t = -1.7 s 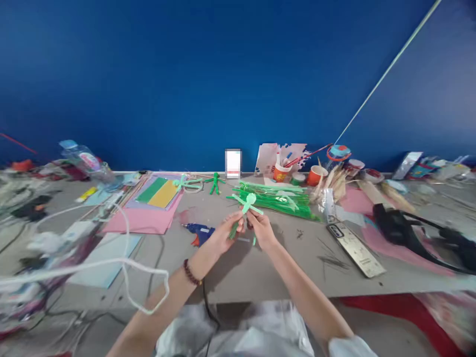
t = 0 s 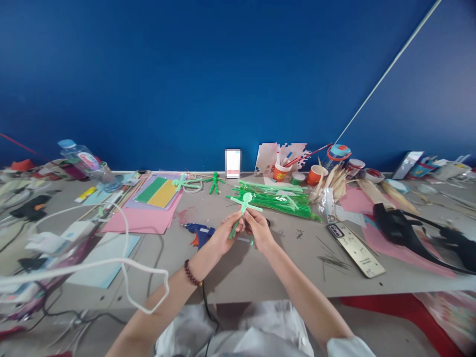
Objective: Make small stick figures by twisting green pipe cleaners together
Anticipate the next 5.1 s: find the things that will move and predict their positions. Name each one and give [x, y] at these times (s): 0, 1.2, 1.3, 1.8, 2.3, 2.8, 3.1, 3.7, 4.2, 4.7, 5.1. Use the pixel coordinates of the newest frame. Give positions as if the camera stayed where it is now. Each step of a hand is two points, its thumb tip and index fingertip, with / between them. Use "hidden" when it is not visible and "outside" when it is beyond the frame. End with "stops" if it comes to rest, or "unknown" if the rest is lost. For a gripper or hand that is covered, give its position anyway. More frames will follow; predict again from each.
left hand: [244, 214]/[242, 218] [239, 210]/[243, 212] [239, 210]/[244, 213] [239, 210]/[242, 216] [238, 212]/[240, 213] [240, 212]/[243, 214] [241, 211]/[239, 209] [240, 213]/[244, 214] stops
right hand: [244, 212]/[239, 209] [240, 215]/[235, 214] [240, 215]/[235, 216] [245, 215]/[240, 215] [244, 215]/[240, 214] [242, 214]/[237, 217] [244, 219]/[240, 218] [242, 215]/[239, 222] [245, 214]/[242, 217] stops

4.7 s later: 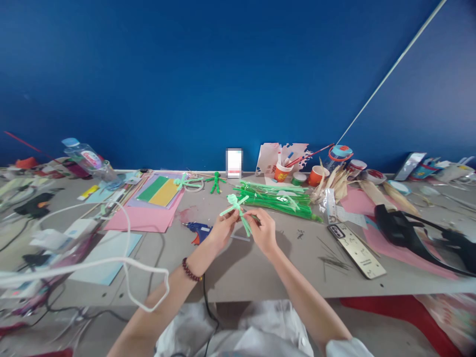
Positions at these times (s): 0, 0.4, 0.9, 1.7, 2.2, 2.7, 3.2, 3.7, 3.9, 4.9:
light green pipe cleaner stick figure: [239, 211] [241, 213] [243, 210] [243, 212] [244, 213] [249, 214] [245, 213] stops
left hand: [241, 211]/[242, 212] [242, 212]/[243, 214] [242, 212]/[241, 210] [245, 215]/[243, 217] [245, 214]/[246, 217] [250, 218]/[250, 227] [246, 214]/[245, 213] [246, 215]/[244, 210] [246, 215]/[244, 212] [247, 215]/[246, 214]

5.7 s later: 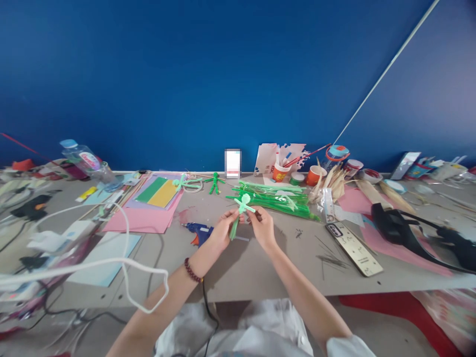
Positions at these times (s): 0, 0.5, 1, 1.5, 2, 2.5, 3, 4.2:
left hand: [242, 212]/[241, 213] [244, 215]/[243, 215] [243, 215]/[242, 215] [245, 217]/[244, 212] [246, 214]/[245, 214] [245, 214]/[245, 220] [245, 218]/[246, 224] [246, 215]/[244, 226]
right hand: [248, 211]/[247, 212] [247, 211]/[246, 214] [247, 212]/[247, 215] [247, 213]/[245, 219] [246, 213]/[244, 213] [246, 213]/[246, 217] [248, 214]/[247, 222] [247, 214]/[246, 223]

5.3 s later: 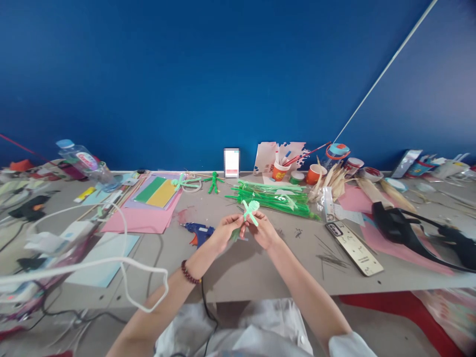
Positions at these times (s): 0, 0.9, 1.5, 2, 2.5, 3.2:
light green pipe cleaner stick figure: [246, 215] [248, 213] [245, 209] [246, 208] [247, 208] [238, 210]
left hand: [247, 219]/[247, 226] [249, 219]/[253, 223] [247, 215]/[248, 222] [246, 217]/[245, 222] [250, 218]/[246, 226] [241, 212]/[242, 211]
right hand: [247, 217]/[250, 219] [251, 212]/[252, 217] [246, 213]/[241, 213] [245, 215]/[240, 216] [247, 213]/[244, 216] [242, 217]/[244, 221]

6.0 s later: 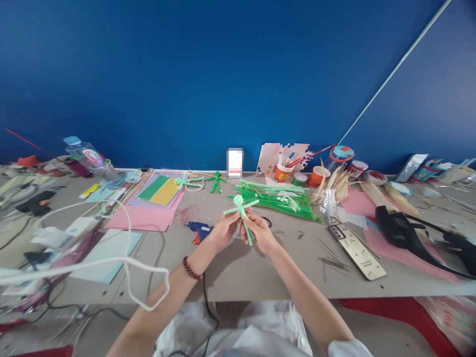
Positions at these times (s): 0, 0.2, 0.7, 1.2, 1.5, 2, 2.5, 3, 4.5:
left hand: [243, 212]/[253, 210] [243, 212]/[251, 215] [242, 213]/[245, 223] unknown
right hand: [245, 218]/[242, 224] [244, 219]/[241, 225] [243, 220]/[240, 226] [245, 217]/[242, 218] [243, 220]/[240, 215] [247, 215]/[242, 215] [245, 216]/[241, 214] [242, 219]/[242, 228] [247, 215]/[250, 227]

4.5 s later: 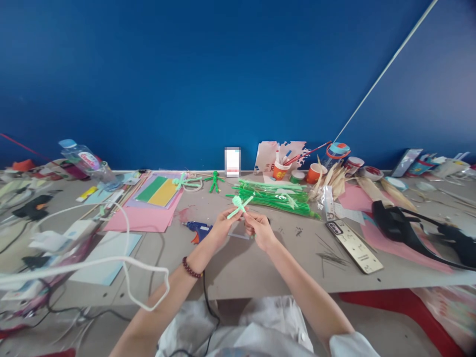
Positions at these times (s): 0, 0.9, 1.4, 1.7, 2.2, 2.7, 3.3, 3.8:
right hand: [245, 214]/[248, 226] [241, 215]/[238, 222] [239, 219]/[237, 218] [242, 216]/[240, 215] [242, 216]/[241, 218] [243, 215]/[242, 217] [247, 214]/[242, 215] [246, 217]/[241, 221]

